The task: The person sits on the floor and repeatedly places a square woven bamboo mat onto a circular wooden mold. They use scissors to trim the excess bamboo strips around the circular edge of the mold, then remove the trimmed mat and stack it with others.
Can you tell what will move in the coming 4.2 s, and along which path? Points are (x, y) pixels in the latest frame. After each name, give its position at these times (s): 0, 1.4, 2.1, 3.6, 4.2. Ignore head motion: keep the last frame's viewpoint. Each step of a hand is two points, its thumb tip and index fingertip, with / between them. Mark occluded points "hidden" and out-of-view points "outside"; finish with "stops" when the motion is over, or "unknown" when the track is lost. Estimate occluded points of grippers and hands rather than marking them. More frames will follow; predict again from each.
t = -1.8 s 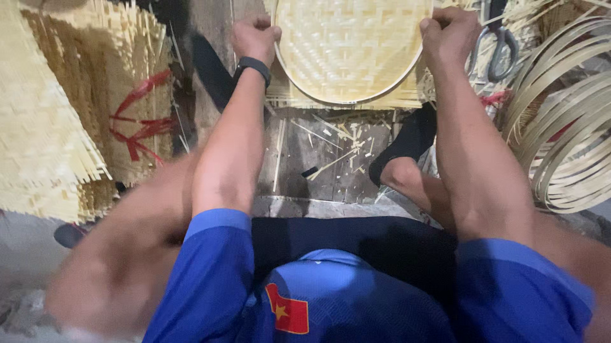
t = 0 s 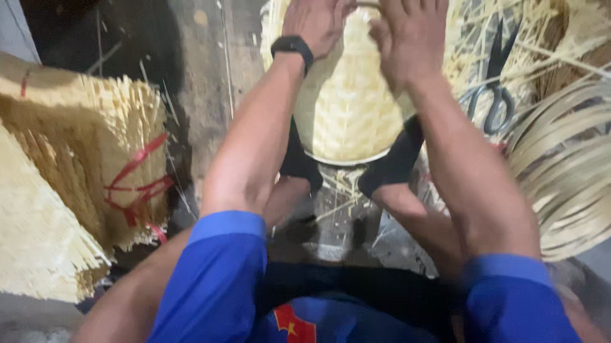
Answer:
woven bamboo mat: (353, 84) (356, 100) (348, 108) (350, 132) (340, 104)
thin bamboo hoop: (353, 84) (356, 102) (348, 109) (350, 133) (340, 106)
right hand: (374, 39)/(379, 20) (422, 27)/(416, 44) (299, 24)/(316, 33) (334, 186)/(333, 157) (426, 123)/(441, 108)

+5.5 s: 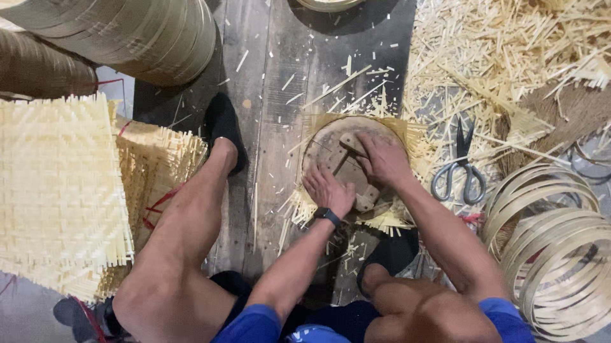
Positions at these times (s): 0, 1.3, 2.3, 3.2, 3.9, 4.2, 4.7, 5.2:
woven bamboo mat: (355, 168) (360, 178) (356, 183) (351, 183) stops
thin bamboo hoop: (355, 168) (359, 178) (356, 183) (350, 183) stops
round wooden mold: (354, 168) (357, 178) (354, 183) (348, 184) stops
large metal scissors: (461, 163) (451, 214) (421, 187) (437, 193) (395, 164) (415, 175) (411, 180) (417, 188)
left hand: (350, 184)/(321, 159) (388, 195)/(376, 161) (369, 213)/(379, 175) (363, 219)/(346, 175) (368, 212)/(353, 178) (359, 222)/(356, 184) (354, 226)/(359, 187) (367, 190)/(338, 163)
right hand: (357, 162)/(357, 131) (433, 225)/(446, 227) (423, 197)/(439, 192) (434, 203)/(451, 199) (409, 186)/(426, 173) (419, 186)/(435, 179) (413, 193)/(428, 184) (412, 197)/(432, 197)

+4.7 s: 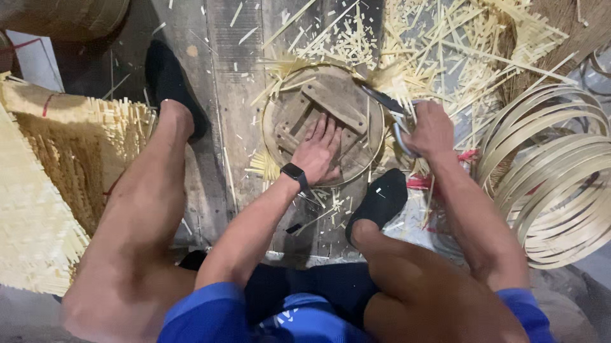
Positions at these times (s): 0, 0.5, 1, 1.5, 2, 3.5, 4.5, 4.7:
large metal scissors: (397, 111) (404, 120) (408, 116) (395, 104) (387, 90) (390, 94) (401, 93) (460, 66)
left hand: (335, 171)/(337, 128) (345, 130)/(309, 103) (364, 130)/(313, 90) (360, 143)/(333, 87) (349, 156)/(349, 98) (354, 160)/(338, 117) (324, 178)/(338, 138) (328, 154)/(332, 140)
right hand: (399, 126)/(416, 114) (397, 132)/(420, 129) (399, 126)/(427, 120) (395, 119)/(423, 113) (397, 109)/(413, 99) (402, 105)/(418, 99) (413, 97)/(424, 98) (439, 83)/(463, 85)

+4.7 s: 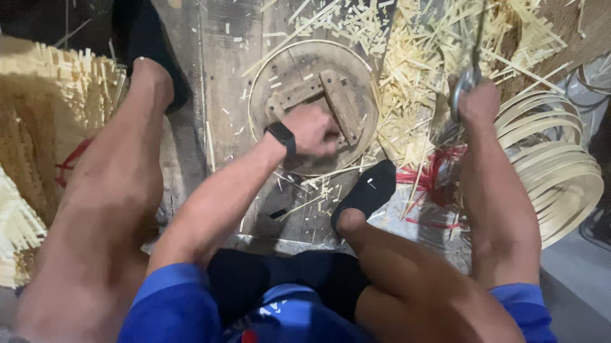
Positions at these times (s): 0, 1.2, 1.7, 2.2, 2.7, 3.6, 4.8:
thin bamboo hoop: (314, 108) (319, 109) (321, 96) (323, 87) (331, 91) (294, 57) hidden
round wooden mold: (314, 110) (319, 113) (320, 101) (323, 90) (331, 94) (403, 149) (340, 74)
large metal scissors: (472, 69) (443, 96) (447, 90) stops
woven bamboo mat: (11, 214) (11, 214) (11, 214) (11, 214) (11, 214) (11, 214) outside
left hand: (328, 142)/(332, 127) (279, 65)/(271, 65) (259, 97)/(255, 100) (284, 137)/(285, 146) (293, 137)/(288, 135) (256, 106)/(258, 102) outside
right hand: (448, 82)/(468, 89) (434, 122)/(430, 117) (369, 142)/(375, 131) (374, 131)/(376, 126) (381, 119)/(396, 107) (464, 163)/(442, 128) (340, 169)/(331, 171)

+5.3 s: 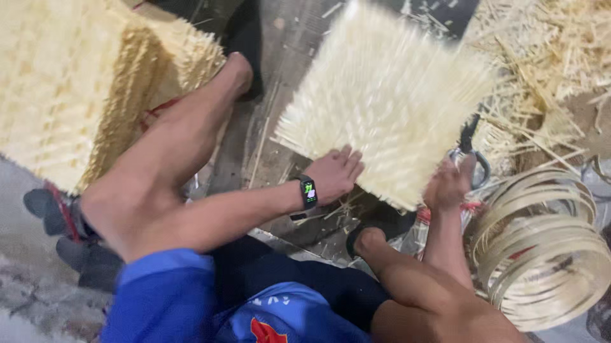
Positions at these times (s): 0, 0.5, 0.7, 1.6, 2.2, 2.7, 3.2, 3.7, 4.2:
woven bamboo mat: (384, 103) (385, 107) (386, 108) (383, 110) (370, 103) (386, 112) stops
thin bamboo hoop: hidden hidden hidden hidden (573, 306) outside (499, 136) (439, 124) (403, 87)
left hand: (348, 176)/(363, 154) (324, 99)/(319, 96) (324, 101)/(319, 97) (324, 102)/(316, 95) (317, 101)/(307, 101) (342, 69)/(326, 43) (380, 55)/(402, 72) (332, 37)/(336, 63) (307, 62)/(320, 65)
right hand: (444, 160)/(433, 151) (420, 152)/(440, 147) (388, 148)/(409, 123) (368, 149)/(382, 121) (533, 290)/(563, 302) outside outside (547, 157)/(567, 117) (481, 136)/(507, 114)

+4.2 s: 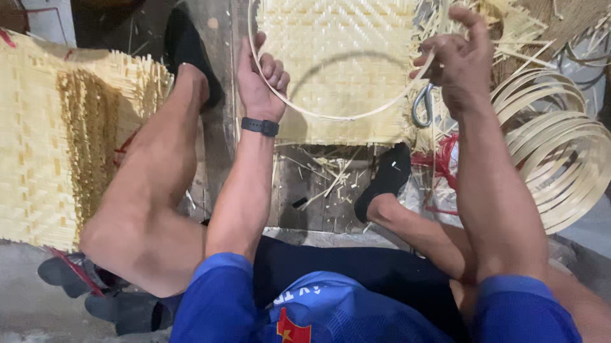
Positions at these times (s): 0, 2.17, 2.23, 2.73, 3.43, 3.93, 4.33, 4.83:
woven bamboo mat: (334, 62) (334, 62) (334, 62) (340, 63) (340, 81) (339, 70) (338, 76) (335, 74)
thin bamboo hoop: (346, 29) (344, 49) (344, 42) (342, 23) (345, 53) (346, 25) (337, 38) (330, 48)
right hand: (438, 43)/(455, 12) (308, 135)/(312, 99) (306, 136)/(310, 101) (354, 23)/(359, 11) (388, 28)/(383, 42) outside (293, 18)/(325, 26) (303, 131)/(300, 99)

